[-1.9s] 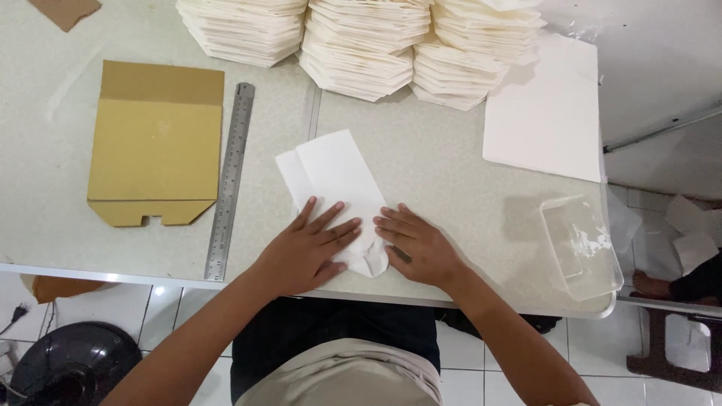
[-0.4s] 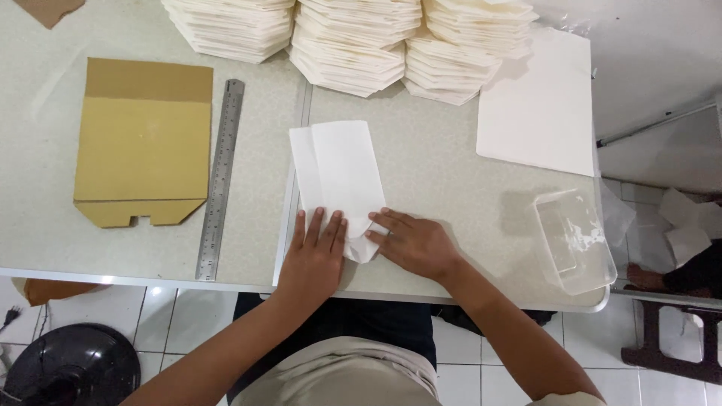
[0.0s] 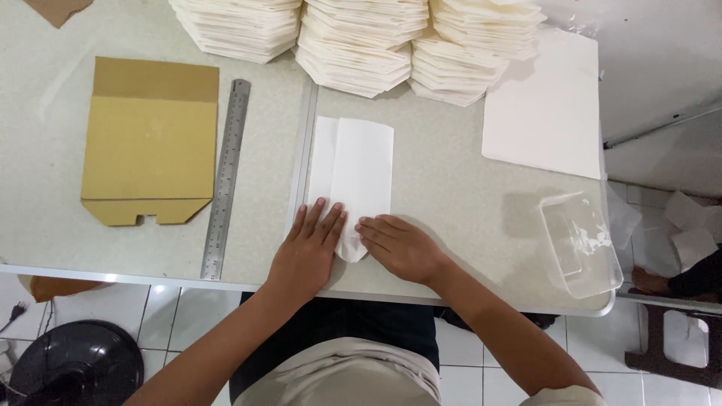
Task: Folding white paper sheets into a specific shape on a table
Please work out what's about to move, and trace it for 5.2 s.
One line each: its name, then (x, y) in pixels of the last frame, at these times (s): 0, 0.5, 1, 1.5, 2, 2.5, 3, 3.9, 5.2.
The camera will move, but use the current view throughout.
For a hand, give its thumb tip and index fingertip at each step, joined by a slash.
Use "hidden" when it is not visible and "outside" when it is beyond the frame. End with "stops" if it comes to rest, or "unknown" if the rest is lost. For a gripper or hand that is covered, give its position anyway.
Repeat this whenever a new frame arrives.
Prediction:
left hand: (331, 246)/(345, 214) (328, 237)/(333, 213) (326, 233)/(331, 221) (323, 234)/(331, 219) (323, 240)/(333, 222) (334, 242)/(338, 225) (344, 253)/(350, 240) (352, 245)/(341, 246) (346, 241)/(331, 223)
right hand: (365, 245)/(362, 238) (366, 241)/(362, 230) (365, 240)/(356, 234) (367, 242)/(358, 232) (367, 243)/(358, 232) (366, 243)/(358, 232) (366, 246)/(358, 240) (364, 235)/(372, 241) (368, 234)/(371, 214)

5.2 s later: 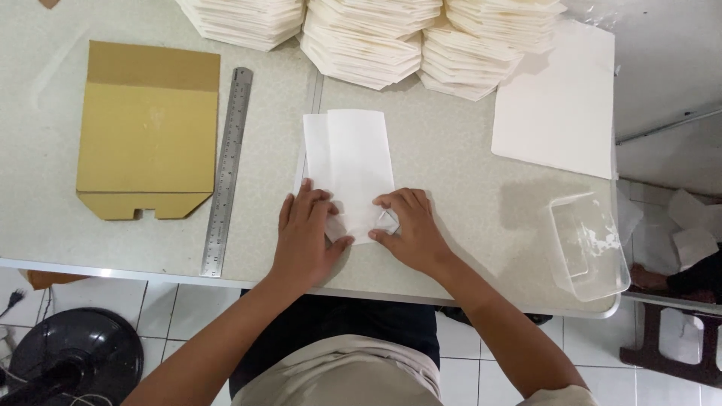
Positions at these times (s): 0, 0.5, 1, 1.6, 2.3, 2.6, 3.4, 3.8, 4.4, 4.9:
white folded paper bag: (350, 178) (350, 181) (353, 177) (360, 174) (361, 174) (350, 173) (356, 181) (357, 185) (372, 183) (384, 179)
left hand: (350, 239)/(335, 220) (332, 229)/(324, 222) (321, 227)/(321, 221) (320, 216)/(313, 210) (340, 214)/(334, 211) (349, 230)/(348, 228) (349, 253)/(341, 239) (342, 249)/(341, 247) (337, 242)/(327, 223) (331, 222)/(321, 219)
right hand: (373, 231)/(376, 211) (368, 230)/(370, 215) (368, 228)/(370, 215) (368, 229)/(374, 214) (367, 226)/(372, 215) (370, 228)/(370, 228) (371, 241)/(373, 240) (369, 247)/(372, 245) (370, 256)/(371, 247) (349, 222)/(355, 221)

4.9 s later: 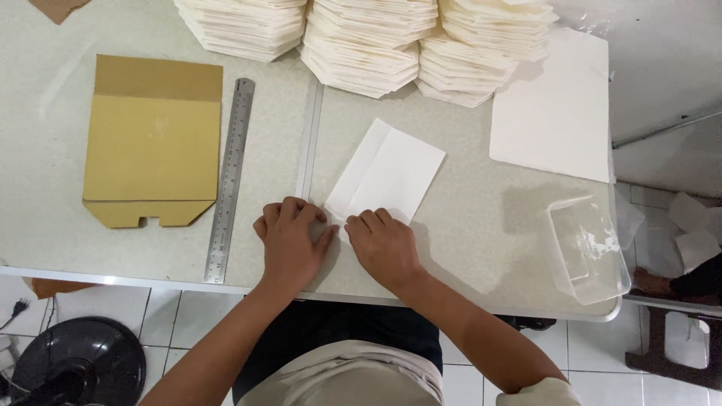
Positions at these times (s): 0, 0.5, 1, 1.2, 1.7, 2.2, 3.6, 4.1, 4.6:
white folded paper bag: (384, 185) (390, 187) (394, 186) (387, 184) (377, 194) (371, 192) (357, 198) stops
left hand: (332, 228)/(322, 225) (329, 221)/(322, 209) (333, 216)/(336, 212) (339, 222)/(338, 218) (322, 241)/(333, 232) (341, 247)/(331, 245) (372, 287)/(369, 237) (374, 286)/(373, 232) (334, 190)/(319, 146)
right hand: (350, 227)/(356, 227) (348, 233)/(347, 232) (352, 236)/(349, 232) (351, 239)/(350, 236) (352, 258)/(355, 253) (360, 269)/(362, 268) (323, 234)/(305, 194) (364, 157)/(361, 122) (400, 150)/(398, 129)

